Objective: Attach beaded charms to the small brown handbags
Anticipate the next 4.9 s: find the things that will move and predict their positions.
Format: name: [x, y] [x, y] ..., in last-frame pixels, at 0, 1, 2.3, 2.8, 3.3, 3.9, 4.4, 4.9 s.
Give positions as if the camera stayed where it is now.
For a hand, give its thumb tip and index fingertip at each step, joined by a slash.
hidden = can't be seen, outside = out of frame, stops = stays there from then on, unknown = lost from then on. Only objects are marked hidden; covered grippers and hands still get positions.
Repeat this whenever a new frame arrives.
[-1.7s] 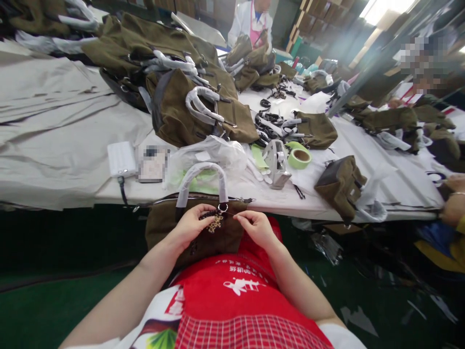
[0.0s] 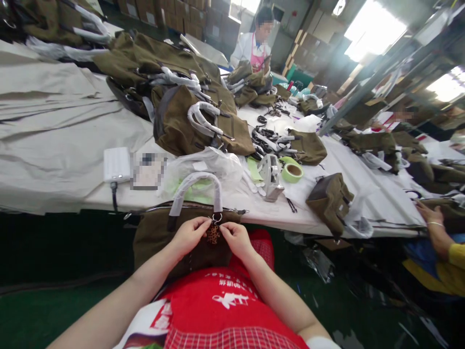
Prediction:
beaded charm with braided cords: [214, 234] [217, 230] [219, 230] [218, 230] [220, 230] [215, 223] [219, 227] [216, 232]
left hand: [213, 221]/[214, 223] [215, 221]/[216, 223] [223, 223]/[219, 222] [220, 223]/[220, 227] [221, 226]/[222, 231] [210, 217]/[213, 218] [214, 225]/[212, 223] [222, 229]/[213, 231]
right hand: [221, 228]/[217, 232] [219, 217]/[220, 227] [230, 227]/[226, 224] [225, 228]/[225, 217] [223, 230]/[222, 220] [222, 226]/[222, 222] [227, 224]/[231, 222] [216, 224]/[218, 223]

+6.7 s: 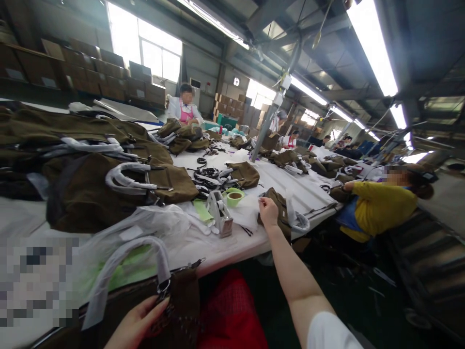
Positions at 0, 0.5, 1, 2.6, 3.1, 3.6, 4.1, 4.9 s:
beaded charm with braided cords: [171, 316] [153, 323] [151, 327] [161, 309] [161, 306] [159, 307] [160, 311] [161, 324]
white wrapping sheet: [251, 207] [189, 286] hidden outside outside outside outside outside
left hand: [170, 301]/[173, 300] [164, 301]/[164, 305] [162, 302]/[163, 306] [156, 306]/[145, 321] [147, 302]/[143, 302] [151, 298]/[158, 293] [155, 298]/[157, 296] [163, 304]/[162, 297]
right hand: [261, 201]/[259, 200] [194, 321]/[187, 323] unknown

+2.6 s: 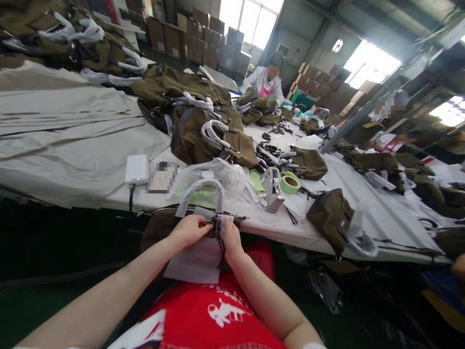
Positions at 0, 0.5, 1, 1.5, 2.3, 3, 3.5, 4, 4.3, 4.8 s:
beaded charm with braided cords: [217, 231] [217, 230] [216, 229] [216, 232] [214, 240] [211, 239] [207, 236] [207, 240] [205, 238] [197, 254]
left hand: [215, 227]/[206, 231] [211, 221]/[207, 220] [215, 220]/[217, 220] [217, 222]/[216, 222] [218, 229]/[218, 225] [212, 230]/[217, 224] [212, 222]/[213, 220] [209, 228]/[209, 228] [216, 217]/[212, 217] [213, 226]/[212, 218]
right hand: [225, 218]/[218, 221] [228, 218]/[221, 221] [219, 225]/[222, 224] [228, 226]/[232, 233] [217, 225]/[221, 231] [219, 227]/[215, 231] [215, 220]/[212, 227] [211, 221]/[210, 227] [212, 222]/[212, 228] [215, 222]/[214, 230]

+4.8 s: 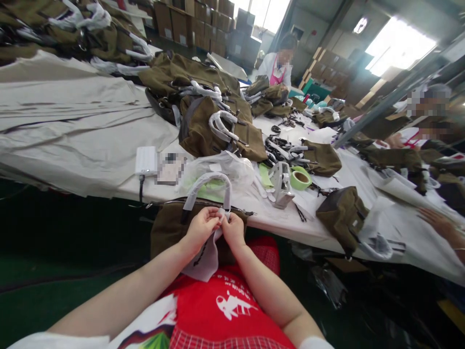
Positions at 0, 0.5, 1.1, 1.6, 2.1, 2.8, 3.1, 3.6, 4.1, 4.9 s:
beaded charm with braided cords: [205, 246] [207, 247] [208, 243] [205, 247] [206, 245] [207, 249] [205, 252] [202, 248] [196, 244] hidden
white wrapping sheet: [205, 257] [205, 257] [208, 254] [205, 252] [211, 246] [209, 251] [208, 253] [199, 256] [192, 252] [210, 230]
left hand: [221, 220]/[219, 211] [223, 226]/[223, 216] [227, 220]/[224, 223] [225, 220]/[222, 223] [225, 221]/[223, 223] [227, 222]/[225, 224] [226, 221]/[224, 224] [222, 220]/[223, 224] [212, 221]/[212, 233] [206, 235]/[209, 217]
right hand: [222, 216]/[221, 223] [225, 211]/[222, 222] [229, 211]/[226, 224] [255, 202]/[253, 204] unknown

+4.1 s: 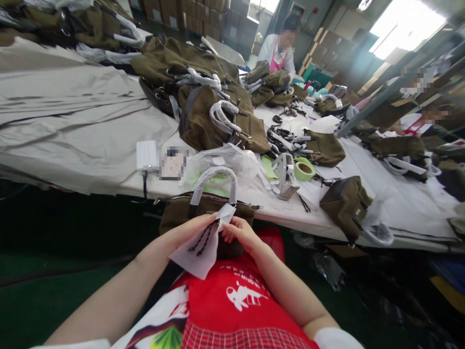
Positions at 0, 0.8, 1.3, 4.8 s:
white wrapping sheet: [202, 245] [217, 223] [217, 220] [223, 228]
left hand: [220, 215]/[221, 226] [214, 228]/[215, 211] [205, 240]/[219, 221] [232, 229]/[226, 231]
right hand: [223, 224]/[222, 227] [214, 221]/[216, 235] [218, 215]/[214, 236] [269, 208]/[267, 211]

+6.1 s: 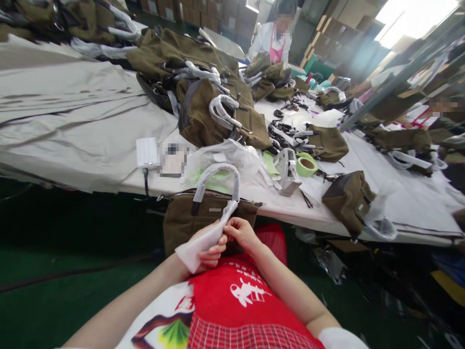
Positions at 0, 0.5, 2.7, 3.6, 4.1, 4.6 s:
white wrapping sheet: [207, 239] [204, 227] [222, 240] [225, 235] [228, 223] [217, 231]
left hand: [221, 222]/[223, 243] [193, 246]/[192, 227] [221, 260]/[221, 251] [227, 247]/[225, 247] unknown
right hand: [225, 226]/[229, 231] [201, 236]/[200, 246] [293, 192]/[294, 197] [220, 253]/[225, 262] [222, 244]/[225, 245] [267, 216]/[262, 227]

